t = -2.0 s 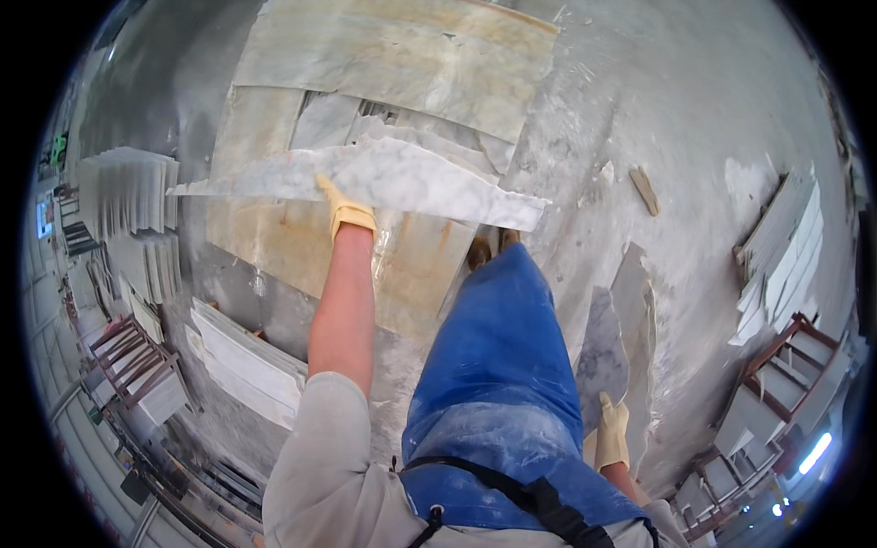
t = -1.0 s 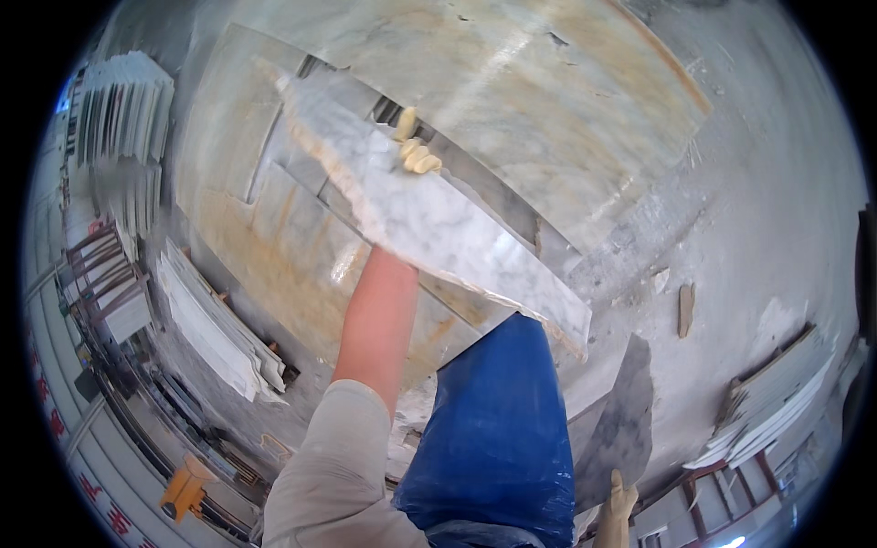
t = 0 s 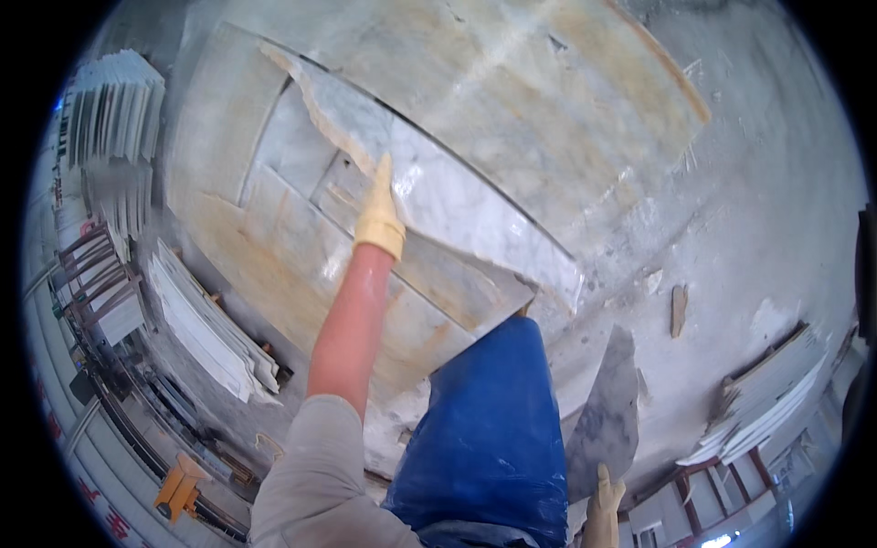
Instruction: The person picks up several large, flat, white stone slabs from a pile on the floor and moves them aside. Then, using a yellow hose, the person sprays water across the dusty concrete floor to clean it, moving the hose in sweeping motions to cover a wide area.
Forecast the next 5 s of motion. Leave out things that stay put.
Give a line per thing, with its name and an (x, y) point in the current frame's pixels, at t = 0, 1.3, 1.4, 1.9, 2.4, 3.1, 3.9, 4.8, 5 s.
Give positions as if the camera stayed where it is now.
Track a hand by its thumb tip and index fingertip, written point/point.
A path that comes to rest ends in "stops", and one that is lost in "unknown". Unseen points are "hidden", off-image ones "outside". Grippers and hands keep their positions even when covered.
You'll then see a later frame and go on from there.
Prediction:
long narrow white marble slab: (425, 185) (445, 207) (434, 182) (420, 169) (437, 147) stops
triangular grey-veined marble slab: (607, 415) (611, 424) (601, 426) (603, 419) (654, 436) outside (325, 489) (252, 494) (231, 474)
left hand: (384, 160)/(401, 164) (593, 291)/(606, 272) (589, 294)/(607, 276) (576, 296)/(589, 280) (411, 394)/(410, 382) (342, 481)/(397, 455) (304, 508)/(306, 481) (244, 499)/(243, 479) (224, 477)/(224, 457)
right hand: (605, 463)/(607, 458) (598, 471)/(599, 465) (592, 466)/(593, 463) (597, 465)/(595, 464) (654, 485)/(668, 468) outside (327, 528)/(321, 495) (294, 524)/(309, 511) (269, 509)/(287, 497)

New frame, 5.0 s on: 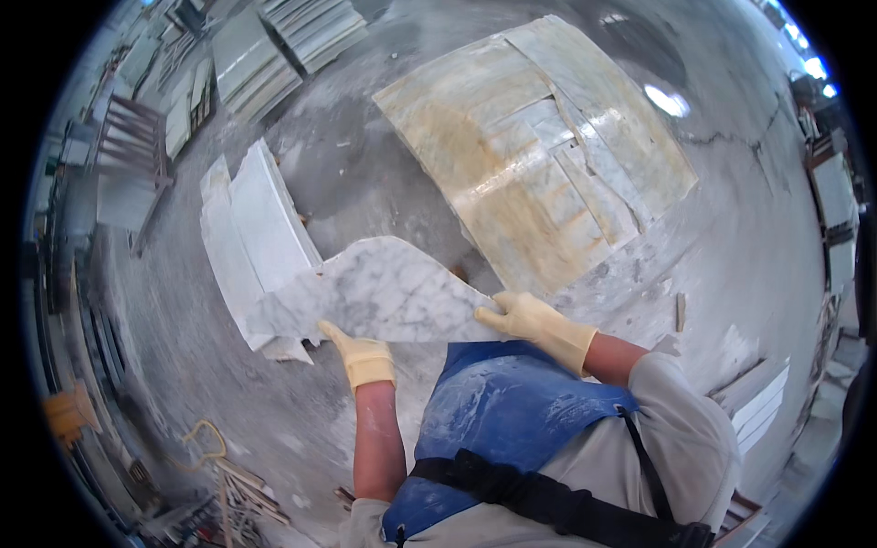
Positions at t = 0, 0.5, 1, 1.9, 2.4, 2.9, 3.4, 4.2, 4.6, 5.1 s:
triangular grey-veined marble slab: (377, 295) (382, 191) (365, 101) (405, 29) (405, 36) (396, 40) (414, 43) (439, 75) (439, 71) outside
left hand: (318, 321)/(337, 294) (331, 186)/(361, 188) (344, 89)/(356, 91) (398, 16)/(400, 25) (413, 28)/(413, 41) (409, 31)/(407, 42) (431, 35)/(427, 47) (462, 59)/(455, 72) (446, 60)/(458, 65) (471, 6)/(481, 8)
right hand: (482, 314)/(495, 314) (466, 235)/(484, 252) (415, 156)/(424, 182) (396, 71)/(391, 96) (340, 51)/(355, 71) (323, 51)/(332, 70) (341, 39)/(344, 60) (384, 81)/(391, 95) (383, 78)/(388, 93) (420, 17)/(431, 45)

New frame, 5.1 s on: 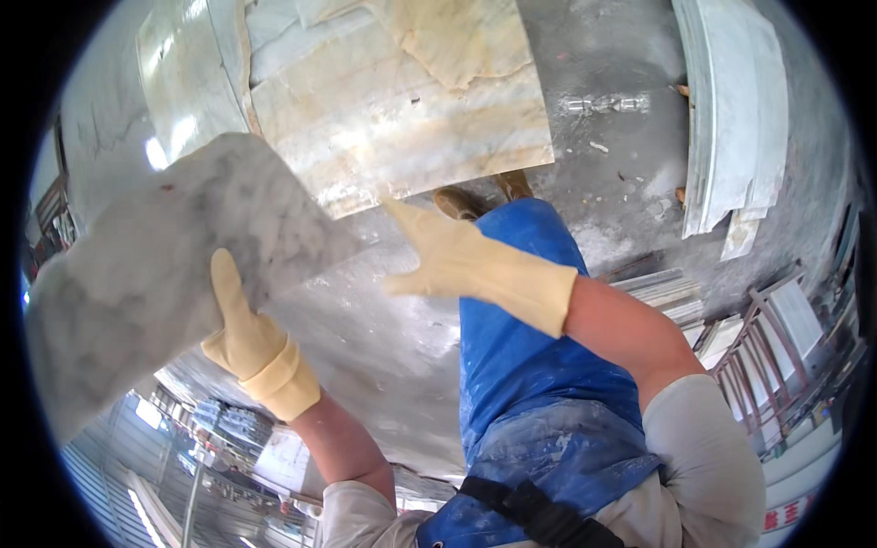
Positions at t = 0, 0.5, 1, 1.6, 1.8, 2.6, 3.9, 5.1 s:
triangular grey-veined marble slab: (178, 260) (456, 165) (438, 159) (447, 161) (454, 160) (448, 158) (447, 163) (435, 189)
left hand: (236, 257)/(220, 244) (423, 184)/(423, 150) (460, 187)/(445, 160) (332, 203)/(352, 200) (329, 194)/(352, 184) unknown
right hand: (393, 286)/(398, 200) (493, 171)/(492, 142) (523, 174)/(507, 164) (559, 175)/(540, 183) (553, 151)/(548, 153) (534, 158)/(558, 147) (556, 141)/(543, 149) (628, 309)/(634, 311)

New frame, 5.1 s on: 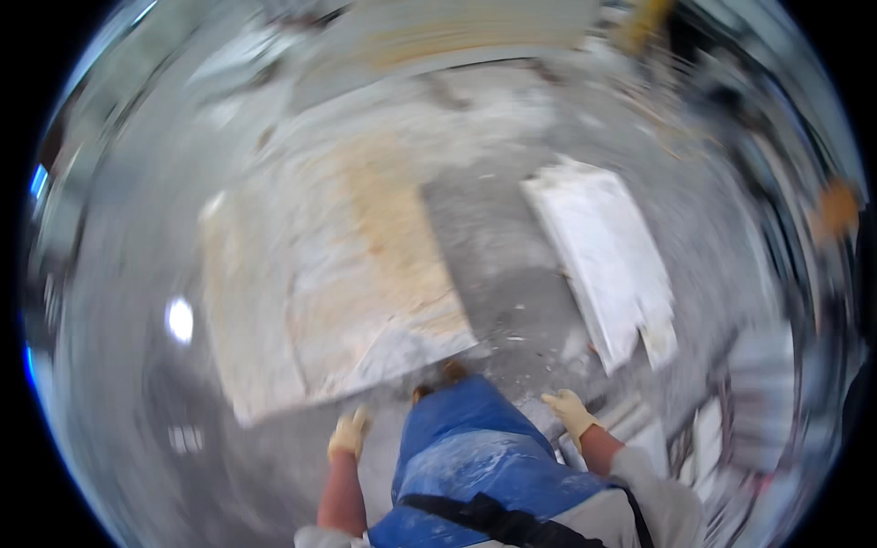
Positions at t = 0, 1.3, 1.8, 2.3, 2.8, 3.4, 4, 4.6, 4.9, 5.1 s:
left hand: (368, 423)/(367, 417) (596, 322)/(586, 326) (640, 293)/(627, 296) (642, 309)/(629, 308) (702, 325)/(690, 324) (719, 317)/(709, 317) (727, 298)/(719, 299) (725, 254)/(717, 256) (715, 232)/(709, 236) (711, 222)/(708, 224)
right hand: (544, 397)/(553, 401) (613, 431)/(605, 440) (612, 433)/(601, 445) (600, 432)/(589, 441) (658, 417)/(653, 420) (708, 415)/(703, 418) (729, 378)/(724, 385) (734, 309)/(731, 316) (733, 266)/(732, 270) (734, 232)/(734, 235)

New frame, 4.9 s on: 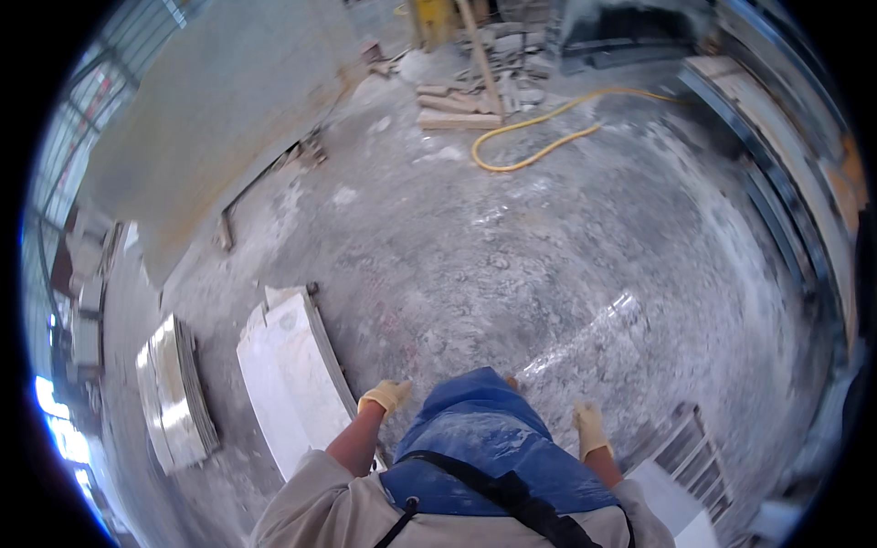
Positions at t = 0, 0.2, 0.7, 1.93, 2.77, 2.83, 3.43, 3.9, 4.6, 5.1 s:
yellow hose: (493, 140) (493, 140) (493, 140) (488, 147) (483, 153) (484, 159) (502, 97) (458, 66) (381, 88) (361, 106)
left hand: (412, 387)/(407, 390) (419, 359)/(422, 358) (415, 232)/(410, 240) (388, 152)/(383, 160) (431, 120)/(426, 128) (434, 122)/(429, 130) (511, 102)/(503, 108) (439, 82)/(440, 85) (382, 101)/(390, 101) (376, 110)/(382, 109)
right hand: (576, 405)/(580, 409) (592, 324)/(596, 330) (567, 268)/(571, 277) (507, 175)/(508, 171) (507, 180)/(509, 183) (509, 187)/(510, 190) (455, 102)/(454, 102) (469, 124)/(475, 117) (412, 174)/(413, 172) (368, 215)/(374, 208)

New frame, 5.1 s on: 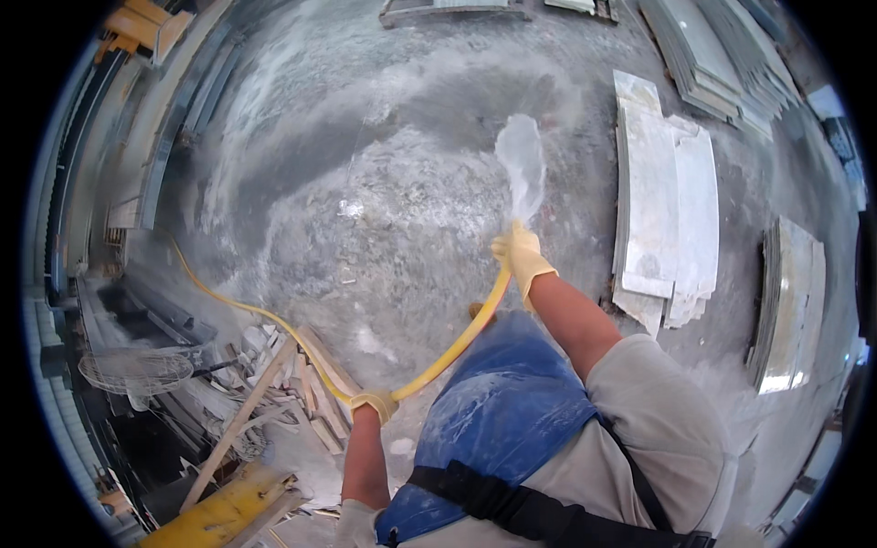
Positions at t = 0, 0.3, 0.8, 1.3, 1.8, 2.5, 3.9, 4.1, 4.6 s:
yellow hose: (408, 389) (432, 396) (435, 400) (416, 397) (394, 411) (410, 356) (411, 221) (408, 206) (410, 179)
left hand: (396, 403)/(388, 401) (406, 406)/(400, 405) (415, 406)/(409, 406) (398, 401)/(392, 400) (387, 416)/(383, 414) (388, 361)/(385, 358) (400, 229)/(396, 234) (400, 218)/(396, 224) (393, 190)/(392, 196)
right hand: (513, 222)/(501, 235) (559, 275)/(540, 284) (564, 294)/(553, 302) (538, 300)/(532, 309) (491, 304)/(487, 314) (550, 303)/(556, 303) (520, 115)/(515, 132) (494, 93)/(493, 110) (464, 77)/(465, 92)

